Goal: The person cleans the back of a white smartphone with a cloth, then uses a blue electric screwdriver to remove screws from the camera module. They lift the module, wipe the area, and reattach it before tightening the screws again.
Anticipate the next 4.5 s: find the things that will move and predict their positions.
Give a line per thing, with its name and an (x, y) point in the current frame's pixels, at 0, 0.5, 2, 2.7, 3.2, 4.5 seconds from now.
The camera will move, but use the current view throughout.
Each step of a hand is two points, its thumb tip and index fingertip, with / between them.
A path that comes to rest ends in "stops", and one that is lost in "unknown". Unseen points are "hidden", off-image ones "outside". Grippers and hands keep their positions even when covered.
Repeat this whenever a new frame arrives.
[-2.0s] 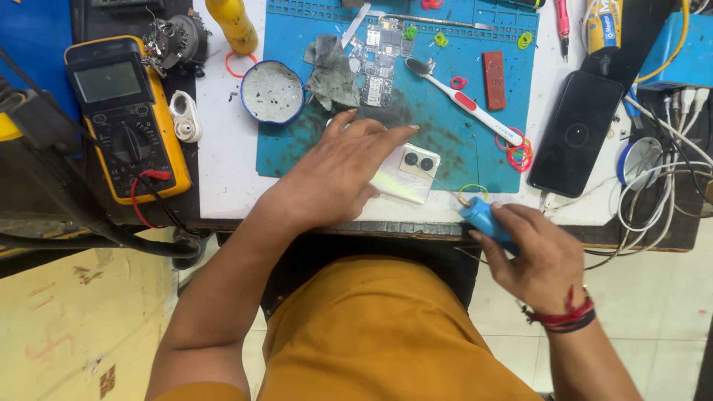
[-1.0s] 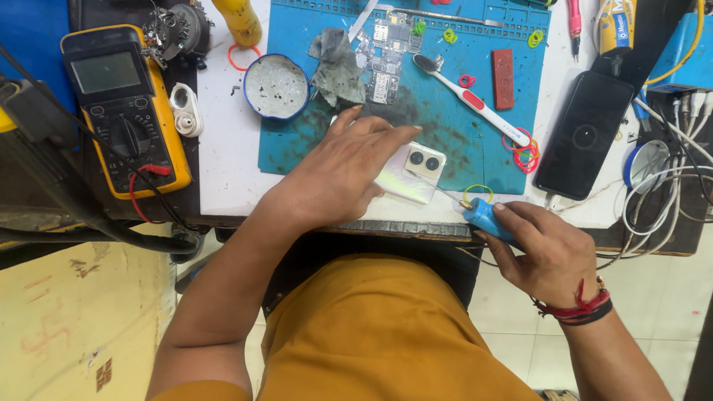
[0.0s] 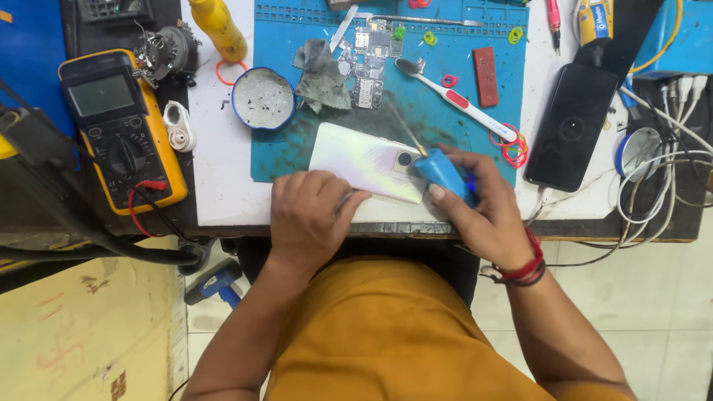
white smartphone: (369, 163) (375, 149) (376, 141) (375, 139) (373, 140) (374, 146)
blue electric screwdriver: (448, 182) (473, 239) (465, 261) (466, 261) (461, 256) (502, 115)
left hand: (366, 194)/(348, 190) (378, 210)/(381, 184) (396, 205)/(415, 177) (394, 205)/(412, 176) (392, 207)/(411, 176) (394, 214)/(345, 152)
right hand: (436, 193)/(449, 163) (458, 243)/(478, 213) (449, 265)/(471, 239) (448, 265)/(471, 238) (443, 260)/(466, 233) (447, 155)/(461, 137)

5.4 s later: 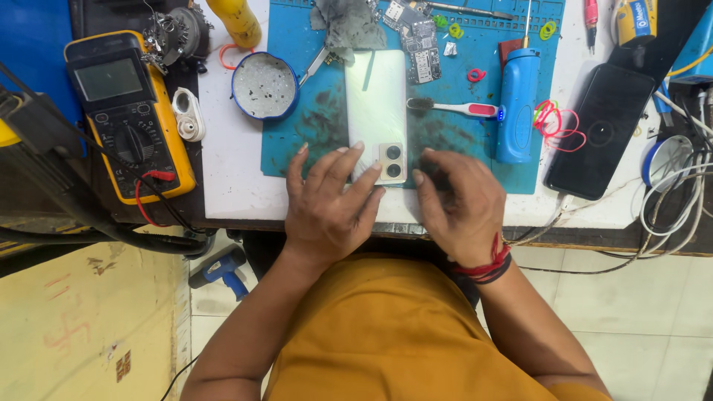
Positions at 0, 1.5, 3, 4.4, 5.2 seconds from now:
left hand: (379, 192)/(378, 165) (373, 197)/(389, 174) stops
right hand: (420, 174)/(430, 154) (407, 171)/(418, 178) (406, 170)/(416, 179) (405, 183)/(418, 183) (407, 177)/(415, 181)

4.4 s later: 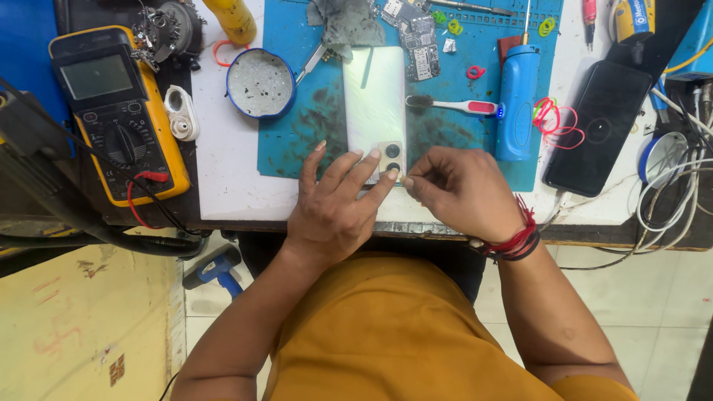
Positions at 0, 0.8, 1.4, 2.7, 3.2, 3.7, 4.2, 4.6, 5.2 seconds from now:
right hand: (407, 181)/(419, 181) (408, 175)/(416, 179) (405, 182)/(418, 180) (400, 181)/(411, 197) (402, 180)/(414, 198) (404, 178)/(414, 193) (410, 170)/(419, 185) (409, 161)/(422, 175) (409, 145)/(422, 161)

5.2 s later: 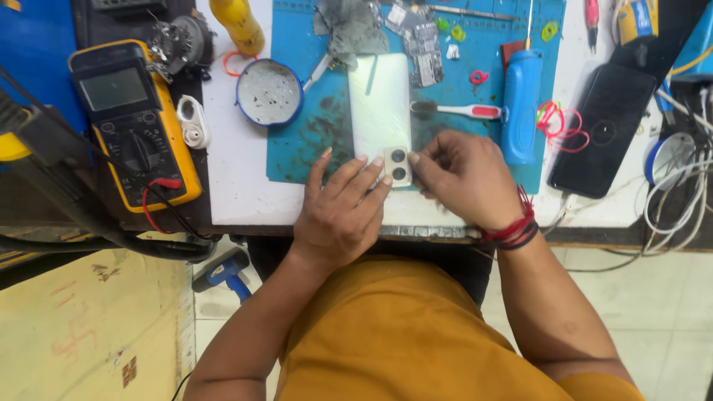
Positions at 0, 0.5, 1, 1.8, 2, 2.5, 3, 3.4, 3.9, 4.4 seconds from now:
white smartphone: (380, 120) (377, 122) (375, 123) (399, 139) stops
white and red toothbrush: (472, 110) (472, 110) (489, 103) (479, 99) stops
left hand: (379, 202)/(386, 180) (379, 202)/(384, 183) (402, 183)/(357, 130) (376, 183)/(361, 127) (375, 178)/(367, 137) (374, 178)/(372, 149) (374, 176)/(371, 149) (375, 178)/(371, 149) (372, 176)/(367, 149) (370, 189)/(351, 122)
right hand: (412, 152)/(424, 168) (410, 150)/(421, 163) (433, 114)/(443, 96) (394, 167)/(409, 168) (395, 165)/(411, 166) (392, 159)/(410, 161) (391, 161)/(407, 164) (390, 159)/(409, 161) (386, 159)/(406, 160) (387, 195)/(382, 154)

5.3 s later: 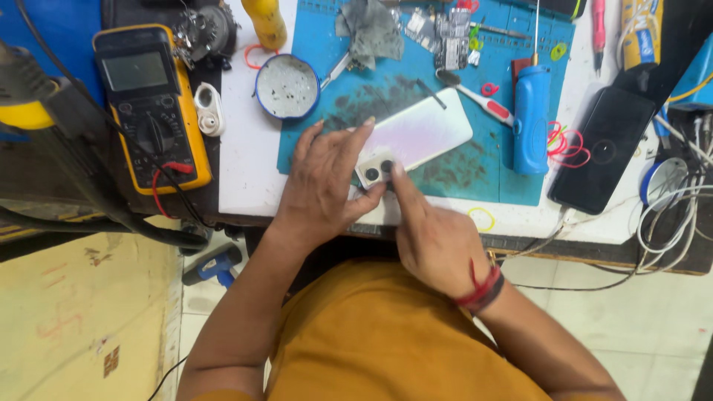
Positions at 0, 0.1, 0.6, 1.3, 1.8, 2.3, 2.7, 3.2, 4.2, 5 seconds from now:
grey cloth: (370, 31) (370, 31) (370, 31) (380, 35) (420, 173) (426, 224) (408, 161) (395, 161) (379, 153) (380, 157)
left hand: (381, 185)/(366, 118) (380, 187)/(365, 121) (386, 186)/(366, 123) (386, 92)/(377, 41) (397, 147)/(404, 150) (417, 218)/(411, 214) (379, 172)/(368, 99) (381, 171)/(369, 101) (370, 184)/(361, 107) (371, 183)/(361, 102)
right hand: (405, 221)/(398, 162) (406, 238)/(398, 196) (406, 217)/(414, 205) (413, 207)/(420, 195) (443, 213)/(476, 175) (440, 212)/(433, 207) (410, 191)/(403, 160) (406, 177)/(393, 155) (385, 191)/(379, 160) (381, 179)/(377, 157)

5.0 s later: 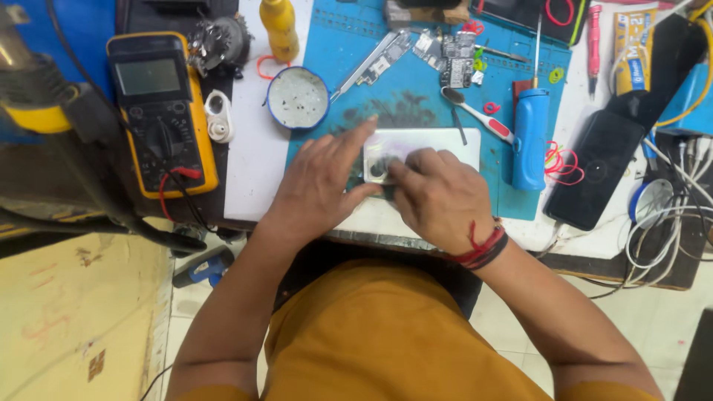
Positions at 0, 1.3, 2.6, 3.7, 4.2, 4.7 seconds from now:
white smartphone: (421, 156) (422, 156) (421, 159) (430, 156) (434, 159) (416, 224)
grey cloth: (387, 169) (378, 184) (471, 187) (487, 79) stops
left hand: (376, 194)/(371, 115) (354, 183)/(369, 121) (371, 193)/(369, 133) (381, 193)/(380, 167) (376, 183)/(365, 168) (409, 208)/(418, 171)
right hand: (387, 191)/(383, 169) (378, 208)/(374, 190) (477, 182)/(473, 169) (412, 162)/(416, 141) (423, 193)/(440, 130) (427, 220)/(429, 197)

